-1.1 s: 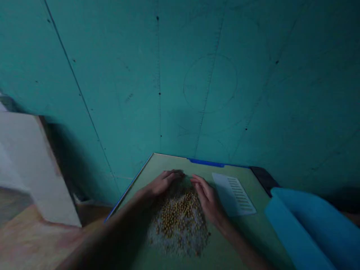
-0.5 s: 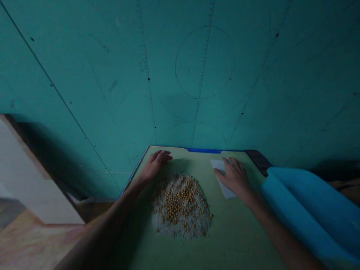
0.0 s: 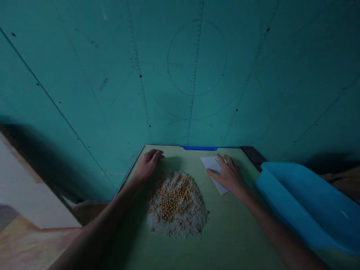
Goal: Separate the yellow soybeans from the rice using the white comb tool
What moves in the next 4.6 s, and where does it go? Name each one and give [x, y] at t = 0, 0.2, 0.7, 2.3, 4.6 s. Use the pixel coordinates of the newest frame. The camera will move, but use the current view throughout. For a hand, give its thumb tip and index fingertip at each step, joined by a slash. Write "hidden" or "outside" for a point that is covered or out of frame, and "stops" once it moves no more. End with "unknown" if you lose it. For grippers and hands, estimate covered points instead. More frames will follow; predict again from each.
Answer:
white slotted comb tool: [219, 174] [214, 173] [213, 173] [180, 156] [174, 165]
left hand: [161, 150]/[164, 153] [158, 151]/[161, 154] [159, 152]/[160, 154] [153, 148]/[154, 147] unknown
right hand: [210, 168]/[218, 155] [207, 170]/[214, 157] [205, 172]/[216, 158] [188, 161]/[187, 157] [182, 166]/[180, 162]

